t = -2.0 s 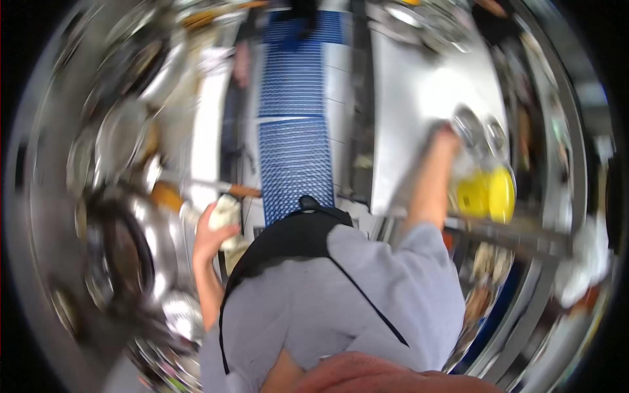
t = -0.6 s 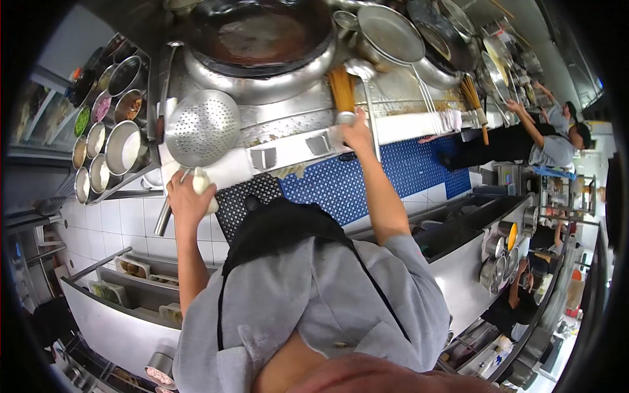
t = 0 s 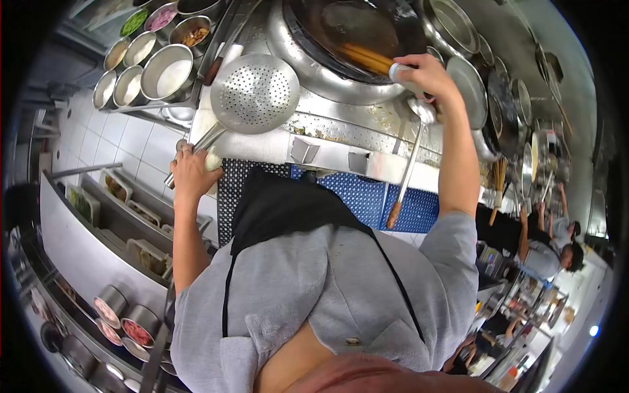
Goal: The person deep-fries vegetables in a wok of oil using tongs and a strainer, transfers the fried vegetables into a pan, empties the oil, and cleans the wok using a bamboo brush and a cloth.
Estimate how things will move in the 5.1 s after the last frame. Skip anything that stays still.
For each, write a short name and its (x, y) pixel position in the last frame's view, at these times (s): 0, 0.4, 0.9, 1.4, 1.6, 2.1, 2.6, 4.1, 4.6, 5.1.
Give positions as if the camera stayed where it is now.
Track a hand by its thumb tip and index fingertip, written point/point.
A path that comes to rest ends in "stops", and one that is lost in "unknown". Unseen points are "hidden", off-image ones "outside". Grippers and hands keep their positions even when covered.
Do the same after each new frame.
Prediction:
bamboo wok brush: (383, 66) (336, 25) (369, 41) (358, 8) (369, 26) (366, 47) (363, 13) (387, 78) (440, 135) (417, 167)
folded cream cloth: (211, 161) (200, 163) (214, 117) (200, 145) (186, 165) (349, 74) (341, 70) (286, 87) (284, 59) (340, 66)
large black wok: (354, 29) (354, 29) (354, 29) (354, 29) (354, 29) (354, 29) (356, 23) (357, 7) (343, 14) (363, 22)
left hand: (215, 171)/(203, 157) (213, 165)/(202, 159) (234, 119)/(221, 110) (212, 144)/(206, 134) (195, 153)/(189, 141) (351, 52)/(358, 66) (352, 60)/(351, 62) (308, 93)/(298, 70) (304, 49)/(297, 54) (353, 55)/(350, 59)
right hand: (401, 76)/(397, 62) (346, 39)/(349, 28) (378, 57)/(381, 50) (363, 25)/(365, 15) (380, 42)/(381, 32) (382, 65)/(379, 52) (368, 25)/(370, 18) (384, 113)/(392, 96) (424, 176)/(436, 163) (405, 194)/(417, 182)

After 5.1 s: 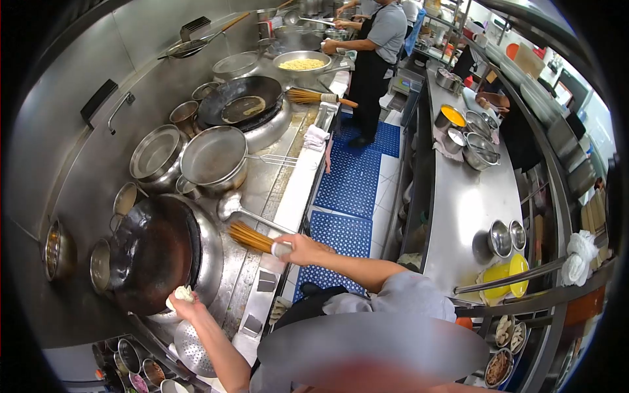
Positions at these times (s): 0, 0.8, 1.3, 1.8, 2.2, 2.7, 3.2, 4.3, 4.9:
bamboo wok brush: (261, 242) (149, 274) (157, 284) (160, 284) (162, 267) (169, 277) (208, 220) (249, 242) (249, 242)
folded cream cloth: (181, 296) (189, 292) (192, 300) (233, 314) (251, 301) (249, 305) stops
long pale yellow towel: (280, 309) hidden hidden hidden hidden hidden hidden (293, 316) (302, 321)
left hand: (170, 290)/(175, 290) (173, 287)/(176, 288) (177, 297)/(180, 295) (225, 315)/(217, 309) (254, 308)/(235, 304) (256, 311)/(229, 306) outside (272, 366)/(261, 363) (296, 324)/(296, 320)
right hand: (283, 260)/(277, 240) (161, 273)/(153, 266) (167, 282)/(162, 276) (171, 281)/(163, 274) (173, 266)/(166, 259) (178, 269)/(167, 264) (229, 242)/(229, 222) (296, 312)/(303, 306) (326, 319)/(334, 324)

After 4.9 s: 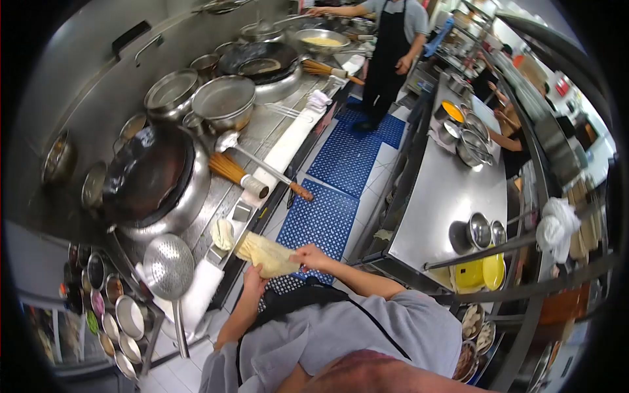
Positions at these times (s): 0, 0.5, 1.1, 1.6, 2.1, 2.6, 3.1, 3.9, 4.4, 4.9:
long pale yellow towel: (267, 255) (267, 242) (262, 256) (249, 247) stops
left hand: (261, 262)/(262, 258) (269, 237)/(278, 239) (265, 273)/(260, 266) (233, 316)/(230, 318) (265, 373)/(260, 367) (246, 321)/(240, 318) (262, 358)/(257, 356) (322, 346)/(318, 345) (323, 332)/(322, 331) (327, 331)/(324, 331)
right hand: (290, 257)/(297, 264) (266, 251)/(267, 245) (284, 263)/(287, 268) (335, 239)/(338, 242) (327, 248)/(326, 248) (335, 243)/(337, 246) (374, 229)/(376, 224) (366, 260)/(370, 252) (337, 307)/(337, 306) (346, 290)/(346, 289)

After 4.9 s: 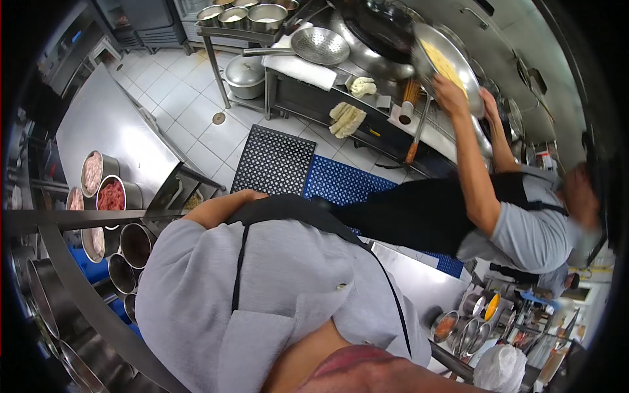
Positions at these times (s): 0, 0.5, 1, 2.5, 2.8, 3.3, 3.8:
left hand: (276, 195)/(273, 196) (275, 198)/(271, 196) (263, 192)/(259, 189) (275, 137)/(274, 137) (318, 118)/(314, 120) (376, 147)/(368, 148) (409, 119)/(409, 117)
right hand: (322, 212)/(321, 215) (327, 227)/(327, 229) (328, 236)/(328, 237) (353, 193)/(350, 199) (365, 182)/(362, 187) (377, 207)/(375, 212) (402, 155)/(395, 157)

